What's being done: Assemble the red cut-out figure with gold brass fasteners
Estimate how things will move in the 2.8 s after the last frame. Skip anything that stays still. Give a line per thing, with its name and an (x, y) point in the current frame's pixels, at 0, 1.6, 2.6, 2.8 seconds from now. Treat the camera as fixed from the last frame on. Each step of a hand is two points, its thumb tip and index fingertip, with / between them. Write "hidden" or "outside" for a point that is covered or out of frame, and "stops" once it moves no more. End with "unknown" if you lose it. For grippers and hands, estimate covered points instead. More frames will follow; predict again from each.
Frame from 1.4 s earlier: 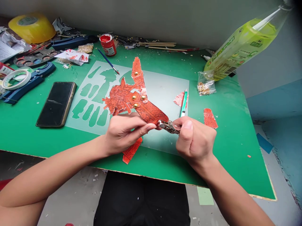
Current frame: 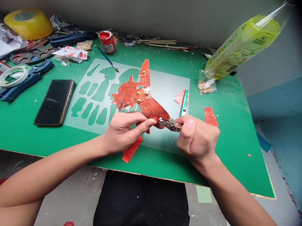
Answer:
red cut-out figure with white back: (139, 95) (139, 84) (148, 86) (168, 84)
metal hole punch pliers: (171, 125) (171, 105) (178, 111) (179, 107)
left hand: (158, 122)/(150, 136) (212, 131)/(196, 109) (221, 122)/(206, 100) (188, 86)/(191, 89)
right hand: (187, 121)/(174, 128) (171, 107)/(167, 118) (182, 108)/(175, 115) (192, 105)/(183, 115)

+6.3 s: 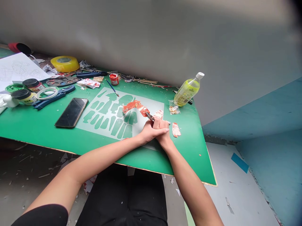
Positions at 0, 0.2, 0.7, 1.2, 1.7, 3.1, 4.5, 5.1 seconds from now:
red cut-out figure with white back: (135, 106) (135, 106) (135, 106) (134, 106) (137, 104) (135, 104) (138, 113) (135, 132)
metal hole punch pliers: (151, 118) (151, 117) (151, 118) (151, 118) (152, 116) (148, 127) stops
green craft knife: (162, 114) (162, 114) (162, 114) (162, 114) (162, 114) (162, 114) (158, 116) (151, 114)
left hand: (169, 129)/(161, 125) (169, 129)/(162, 126) (170, 129)/(162, 125) (170, 127)/(162, 125) (156, 114)/(163, 114) (146, 116)/(144, 121) (138, 105)/(139, 108) (143, 115)/(145, 117)
right hand: (154, 120)/(152, 123) (153, 120)/(152, 123) (154, 120)/(152, 123) (154, 120)/(152, 125) (158, 119)/(153, 125) (147, 118)/(147, 127) (159, 118)/(158, 118) (153, 117)/(153, 118)

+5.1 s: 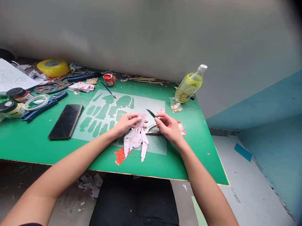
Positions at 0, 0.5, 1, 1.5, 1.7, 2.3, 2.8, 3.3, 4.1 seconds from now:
red cut-out figure with white back: (137, 136) (138, 137) (141, 138) (137, 139) (138, 140) (137, 139) (139, 138) (136, 139) (128, 140)
green craft knife: (153, 115) (150, 118) (150, 119) (149, 120) (149, 120) (150, 120) (150, 119) (150, 120) (150, 125)
left hand: (144, 118)/(146, 118) (143, 118)/(147, 117) (144, 119)/(145, 118) (144, 121)/(145, 120) (144, 121)/(144, 122) (144, 121)/(144, 120) (142, 117)/(144, 118) (143, 117)/(144, 121) (143, 122)/(134, 128)
right hand: (155, 119)/(155, 119) (153, 120)/(153, 122) (154, 121)/(153, 122) (153, 122)/(152, 123) (152, 122)/(152, 124) (153, 122)/(153, 125) (153, 121)/(154, 125) (153, 122)/(154, 125) (154, 126)/(155, 129)

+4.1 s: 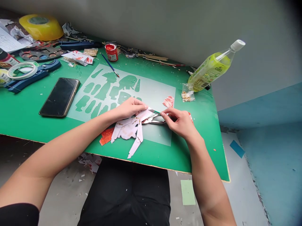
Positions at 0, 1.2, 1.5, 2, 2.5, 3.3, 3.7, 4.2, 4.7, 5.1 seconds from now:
left hand: (150, 109)/(138, 113) (149, 111)/(144, 117) (149, 111)/(144, 117) (149, 111)/(142, 116) (148, 108)/(142, 114) (146, 105)/(142, 111) (148, 107)/(139, 112) (146, 104)/(135, 109) (147, 107)/(139, 112) (148, 108)/(141, 114)

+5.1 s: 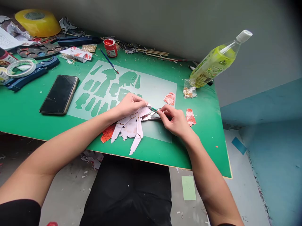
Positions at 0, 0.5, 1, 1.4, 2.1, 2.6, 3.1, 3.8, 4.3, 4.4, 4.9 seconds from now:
red cut-out figure with white back: (131, 125) (125, 125) (120, 128) (119, 128) (137, 125) (137, 126) (138, 125) (139, 125) (139, 126) (139, 126) (141, 123)
green craft knife: (154, 110) (154, 116) (152, 120) (151, 123) (164, 107) (163, 106) (165, 105) (165, 104) (163, 105) (163, 105) (166, 102)
left hand: (148, 104)/(141, 111) (148, 112)/(140, 116) (148, 119)/(134, 119) (145, 120)/(135, 119) (155, 107)/(150, 113) (156, 110)/(156, 112) (156, 108)/(153, 112) (153, 114)/(149, 118) (153, 116)/(141, 119) (153, 116)/(140, 119) (154, 113)/(151, 117)
right hand: (158, 113)/(161, 116) (156, 116)/(158, 120) (154, 121)/(157, 125) (154, 125)/(160, 129) (157, 111)/(156, 115) (156, 110)/(154, 113) (158, 109)/(155, 112) (158, 108)/(157, 112) (157, 108)/(158, 115) (157, 109)/(158, 116) (160, 106)/(163, 114)

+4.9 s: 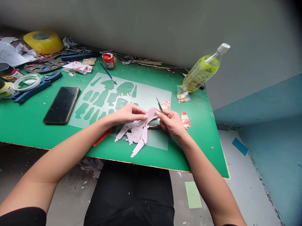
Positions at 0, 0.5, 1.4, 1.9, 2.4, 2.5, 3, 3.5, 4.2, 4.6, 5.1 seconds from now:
left hand: (150, 118)/(147, 122) (150, 120)/(151, 118) (145, 120)/(151, 118) (147, 115)/(151, 106) (147, 114)/(152, 106) (148, 114)/(151, 108) (148, 114)/(150, 111) (147, 114)/(149, 113) (149, 115)/(151, 113) (149, 115)/(151, 113) (146, 118)/(144, 119)
right hand: (155, 111)/(158, 119) (156, 111)/(156, 115) (157, 111)/(158, 116) (155, 113)/(155, 116) (157, 112)/(160, 118) (156, 112)/(160, 118) (155, 112)/(156, 117) (154, 112)/(157, 117) (154, 113)/(154, 117) (154, 113)/(154, 118) (153, 113)/(152, 115)

